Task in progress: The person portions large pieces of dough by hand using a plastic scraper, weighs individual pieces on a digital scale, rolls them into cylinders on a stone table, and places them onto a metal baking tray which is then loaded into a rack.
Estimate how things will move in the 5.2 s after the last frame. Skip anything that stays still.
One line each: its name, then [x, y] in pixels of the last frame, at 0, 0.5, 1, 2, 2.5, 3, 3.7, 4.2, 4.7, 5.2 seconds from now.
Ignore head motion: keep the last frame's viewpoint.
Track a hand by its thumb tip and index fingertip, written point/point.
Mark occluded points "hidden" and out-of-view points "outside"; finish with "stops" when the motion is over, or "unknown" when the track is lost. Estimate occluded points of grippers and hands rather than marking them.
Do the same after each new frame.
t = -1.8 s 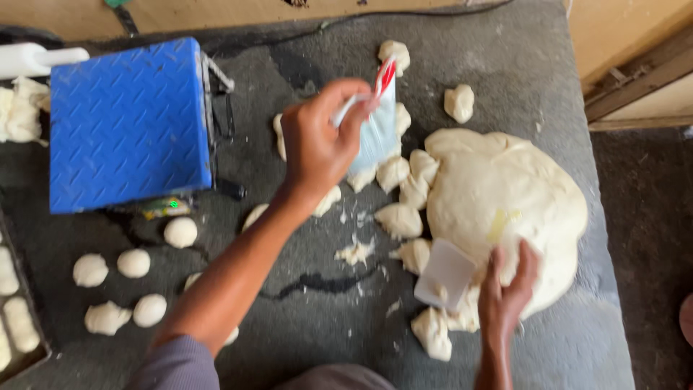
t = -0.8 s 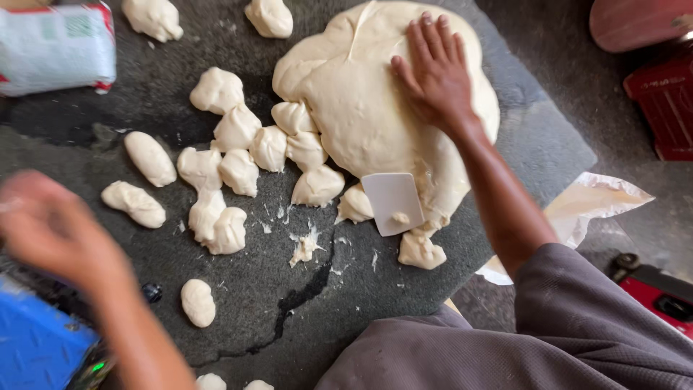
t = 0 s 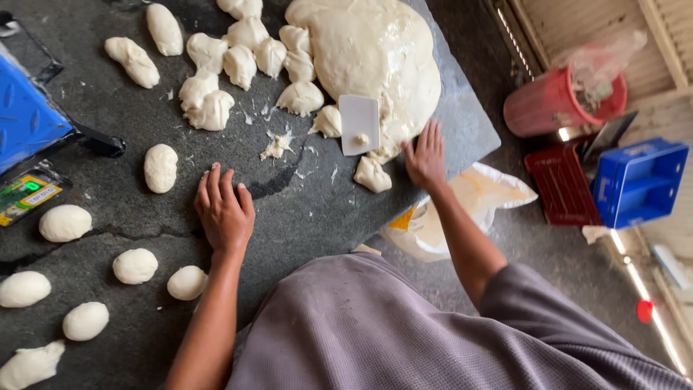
left hand: [239, 185]/[228, 172] [243, 181]/[232, 168] [248, 177]/[236, 165] [243, 180]/[232, 168] [244, 181]/[232, 167] [243, 183]/[231, 171] [244, 182]/[229, 167] [247, 187]/[234, 175] [255, 211]/[244, 201] [183, 238]/[208, 194]
right hand: [405, 144]/[427, 123] [389, 34]/[413, 21] [316, 65]/[314, 33] unknown

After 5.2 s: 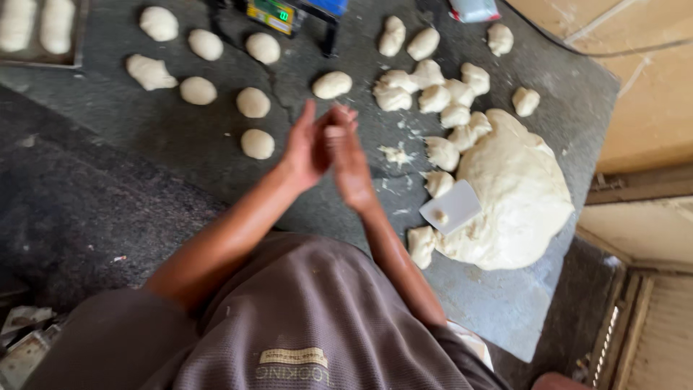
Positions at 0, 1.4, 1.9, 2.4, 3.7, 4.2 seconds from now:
white plastic dough scraper: [450, 207] [450, 207] [450, 207] [450, 207] [415, 223] [392, 191]
left hand: [308, 109]/[344, 114] [445, 150]/[448, 138] [542, 195]/[556, 172] [526, 190]/[529, 171] [436, 209]/[439, 203] [433, 169]/[430, 152]
right hand: [355, 134]/[350, 118] [490, 232]/[516, 247] [542, 207]/[569, 214] [518, 203]/[539, 203] [465, 230]/[485, 217] [430, 226]/[450, 208]

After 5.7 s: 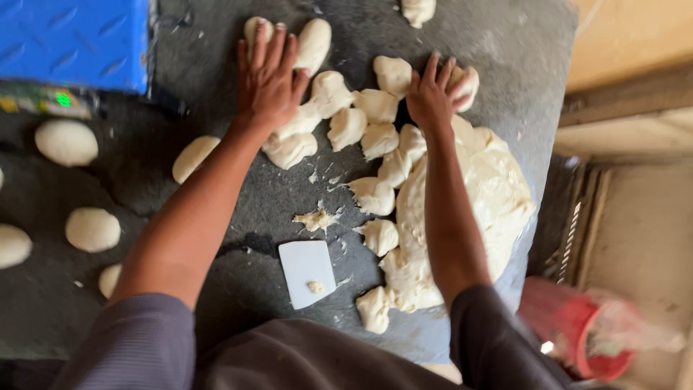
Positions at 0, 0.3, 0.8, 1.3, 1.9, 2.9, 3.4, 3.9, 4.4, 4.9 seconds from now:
small dough ball: [12, 246] [12, 246] [12, 246] [9, 239] outside outside outside outside outside outside
small dough ball: [110, 281] [110, 281] [110, 281] [110, 281] [114, 306] [3, 34] stops
small dough ball: [92, 230] [92, 230] [92, 230] [92, 230] [92, 230] [74, 242] [37, 286] outside outside outside
left hand: [304, 69]/[287, 36] [311, 147]/[297, 121] [181, 272]/[173, 259] [30, 252]/outside outside outside [12, 307]/outside outside outside outside
right hand: [414, 73]/[435, 54] [362, 147]/[387, 121] [336, 257]/[350, 231] [286, 255]/[296, 240] [98, 317]/[98, 294] [54, 266]/[50, 236] [23, 304]/[21, 280] unknown

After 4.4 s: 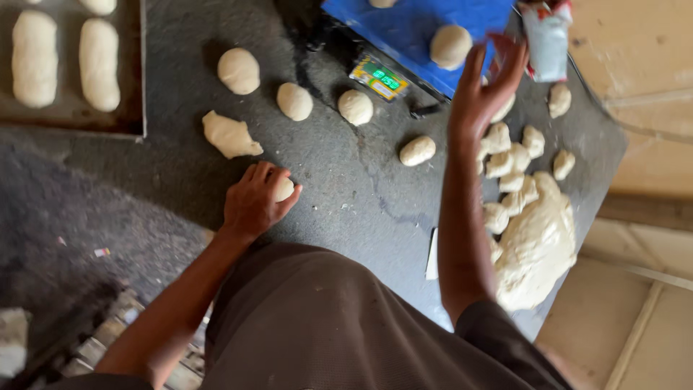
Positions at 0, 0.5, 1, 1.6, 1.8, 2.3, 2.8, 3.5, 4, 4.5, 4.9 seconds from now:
small dough ball: [280, 188] [279, 190] [284, 192] [289, 181] [281, 177] [293, 171] [318, 188] [344, 234] [374, 234] [365, 236] [323, 181]
small dough ball: [382, 3] [382, 3] [382, 3] [382, 3] outside [378, 34] [421, 231] stops
left hand: [298, 187]/[284, 174] [295, 187]/[280, 177] [300, 189]/[286, 177] [311, 204]/[301, 156] [307, 204]/[307, 167] [304, 196]/[316, 167] [314, 201]/[325, 186] [342, 235]/[349, 223] [369, 226]/[376, 204] [365, 223]/[373, 207] [336, 185]/[341, 169]
right hand: [476, 51]/[486, 42] [329, 192]/[338, 163] [329, 191]/[340, 162] [366, 90]/[383, 66] [346, 10]/outside [367, 39]/[368, 21] [429, 239]/[447, 232] [482, 280]/[485, 275] [394, 251]/[400, 226] [367, 245]/[400, 217] [410, 222]/[423, 216]

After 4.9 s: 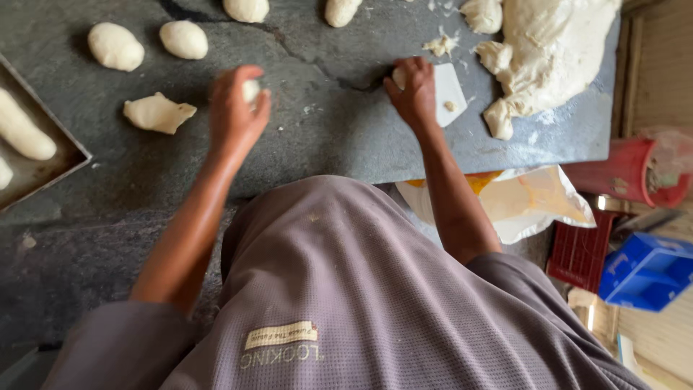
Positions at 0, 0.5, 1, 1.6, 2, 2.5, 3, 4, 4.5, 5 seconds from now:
small dough ball: [249, 92] [267, 96] [268, 100] [233, 150] [223, 95] [250, 120] [281, 113] [271, 107] [285, 149] [307, 142]
small dough ball: [402, 77] [415, 86] [522, 98] [430, 133] [400, 103] [375, 125] [351, 124] [354, 115] [348, 153] [339, 139]
left hand: [274, 91]/[263, 70] [283, 98]/[267, 65] [273, 100]/[269, 84] [259, 138]/[239, 136] [245, 86]/[234, 86] [266, 92]/[257, 94] [290, 100]/[287, 101] [284, 104]/[280, 103] [301, 137]/[267, 100] [316, 138]/[312, 125]
right hand: [384, 80]/[394, 64] [413, 85]/[420, 71] [505, 92]/[519, 92] [413, 125]/[425, 118] [386, 101]/[392, 88] [361, 123]/[362, 113] [340, 115]/[342, 109] [335, 120]/[338, 116] [334, 160]/[335, 136] [331, 147]/[322, 125]

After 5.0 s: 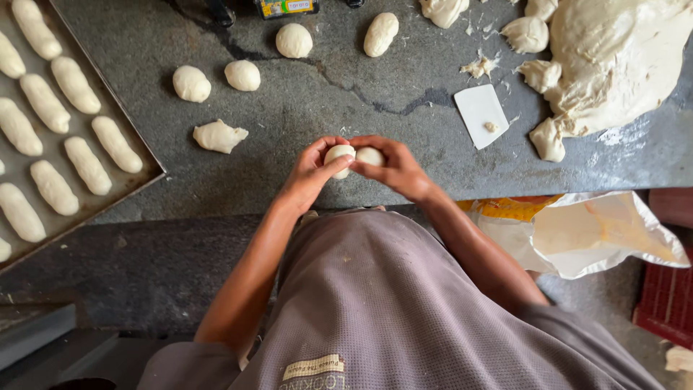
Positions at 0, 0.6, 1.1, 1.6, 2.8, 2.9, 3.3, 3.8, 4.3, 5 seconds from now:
small dough ball: [339, 160] [297, 146] [271, 138] [281, 135] [305, 126] [306, 117] [293, 138] [315, 78] [313, 105] [319, 85]
small dough ball: [369, 158] [361, 201] [414, 139] [421, 136] [402, 131] [397, 110] [403, 138] [392, 78] [401, 107] [400, 99]
left hand: [347, 156]/[345, 145] [310, 146]/[301, 138] [289, 131]/[286, 134] [296, 124]/[290, 127] [339, 103]/[316, 78] [345, 74]/[319, 45] [329, 140]/[318, 107] [351, 45]/[356, 4] [347, 94]/[351, 60] [359, 59]/[363, 25]
right hand: [360, 165]/[353, 145] [362, 205]/[350, 192] [397, 139]/[404, 132] [404, 142]/[406, 134] [370, 114]/[396, 92] [366, 83]/[395, 55] [379, 133]/[397, 101] [353, 42]/[377, 5] [367, 87]/[383, 58] [375, 72]/[389, 42]

